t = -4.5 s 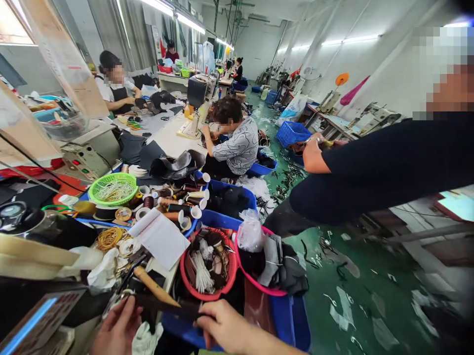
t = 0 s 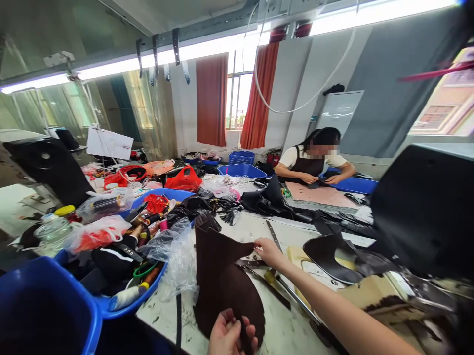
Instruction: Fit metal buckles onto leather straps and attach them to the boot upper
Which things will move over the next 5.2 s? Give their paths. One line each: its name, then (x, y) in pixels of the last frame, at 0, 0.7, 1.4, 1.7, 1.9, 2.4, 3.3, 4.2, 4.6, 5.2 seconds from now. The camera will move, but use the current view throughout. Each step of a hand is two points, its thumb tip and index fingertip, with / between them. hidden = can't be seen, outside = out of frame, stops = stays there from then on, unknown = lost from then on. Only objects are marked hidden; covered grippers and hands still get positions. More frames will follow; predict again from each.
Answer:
round metal buckle stud: hidden (278, 317) outside outside outside outside outside outside outside hidden
right hand: (254, 248)/(251, 250) (279, 314)/(274, 309) outside outside outside outside outside outside outside outside

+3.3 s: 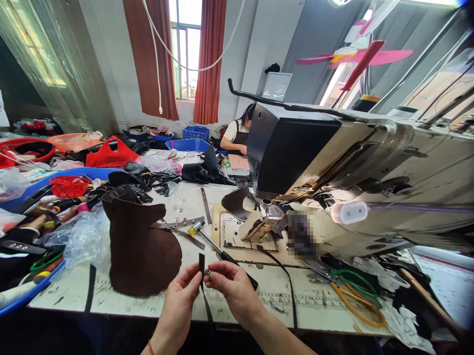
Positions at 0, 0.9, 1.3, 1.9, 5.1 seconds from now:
dark leather strap: (204, 288) (211, 290) (207, 287) (211, 299) hidden
left hand: (203, 271)/(202, 264) (203, 273)/(203, 271) (204, 277)/(205, 275) (204, 279)/(204, 271) unknown
right hand: (210, 276)/(209, 268) (210, 277)/(208, 275) (208, 279)/(206, 278) (205, 279)/(205, 277) unknown

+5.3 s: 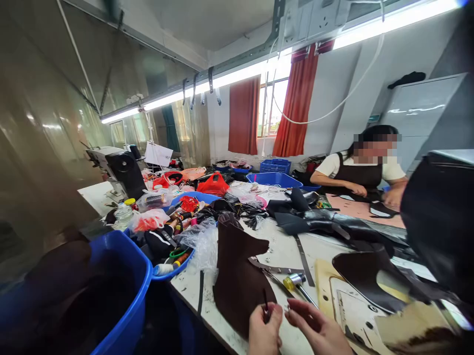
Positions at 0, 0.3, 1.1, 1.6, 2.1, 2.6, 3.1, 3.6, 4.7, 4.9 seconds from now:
dark leather strap: (266, 308) (276, 339) (285, 324) (286, 328) (288, 331) (298, 351) (291, 336) outside (269, 350) (264, 333)
round metal buckle stud: hidden hidden (271, 306) (277, 314) (274, 311) (278, 315) (278, 315) hidden (248, 301) (239, 294)
left hand: (276, 302)/(275, 312) (277, 319)/(273, 302) (275, 317)/(270, 305) (286, 325)/(272, 310) (282, 322)/(271, 310) (284, 325)/(275, 314) (286, 327)/(278, 316) (290, 346)/(284, 326) (262, 320)/(255, 315) (251, 310)/(248, 306)
right hand: (289, 313)/(286, 306) (293, 334)/(291, 325) (294, 336)/(289, 328) (293, 337)/(290, 331) (295, 341)/(291, 330) (295, 340)/(295, 335) (295, 338)/(300, 334) (290, 351)/(292, 343) (274, 297)/(267, 296) (270, 262)/(265, 259)

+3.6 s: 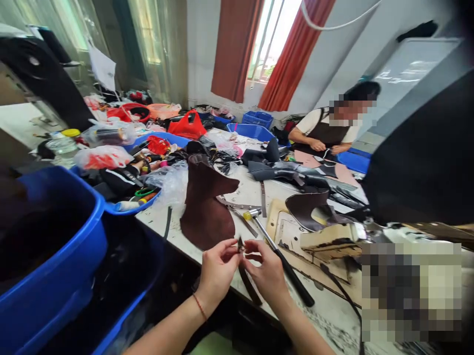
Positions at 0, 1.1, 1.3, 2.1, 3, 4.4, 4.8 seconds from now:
dark leather strap: (245, 274) (223, 257) (221, 247) hidden (242, 256) (248, 254) (249, 254)
round metal buckle stud: hidden (211, 228) (204, 223) hidden (240, 224) (237, 233) (239, 235)
left hand: (240, 254)/(238, 242) (221, 240)/(216, 236) (213, 233)/(210, 231) unknown
right hand: (239, 256)/(242, 251) (234, 224)/(228, 223) (235, 199)/(232, 197) (241, 204)/(238, 201) (245, 243)/(248, 242) (249, 253)/(247, 248) (249, 251)/(247, 247)

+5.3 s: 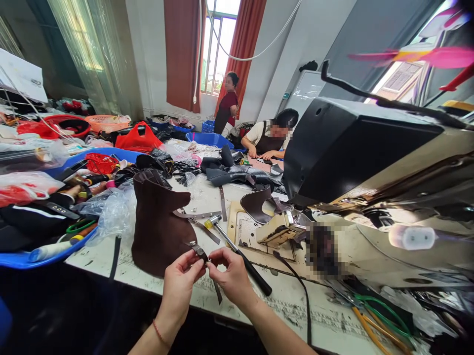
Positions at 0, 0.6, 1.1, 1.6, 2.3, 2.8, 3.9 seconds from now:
dark leather strap: (210, 267) (204, 261) (191, 261) (188, 256) (169, 253) (173, 283) (178, 288)
round metal buckle stud: (199, 251) (198, 253) (175, 242) (175, 237) hidden hidden hidden
left hand: (207, 258)/(201, 249) (206, 262)/(199, 252) (184, 253)/(177, 245) (187, 252)/(181, 244) (173, 252)/(168, 251) (174, 269)/(176, 271) (183, 277)/(182, 278)
right hand: (209, 265)/(209, 261) (208, 268)/(208, 267) (192, 240)/(191, 235) (193, 257)/(187, 255) (181, 255)/(178, 250) (187, 263)/(182, 255) (197, 268)/(190, 262)

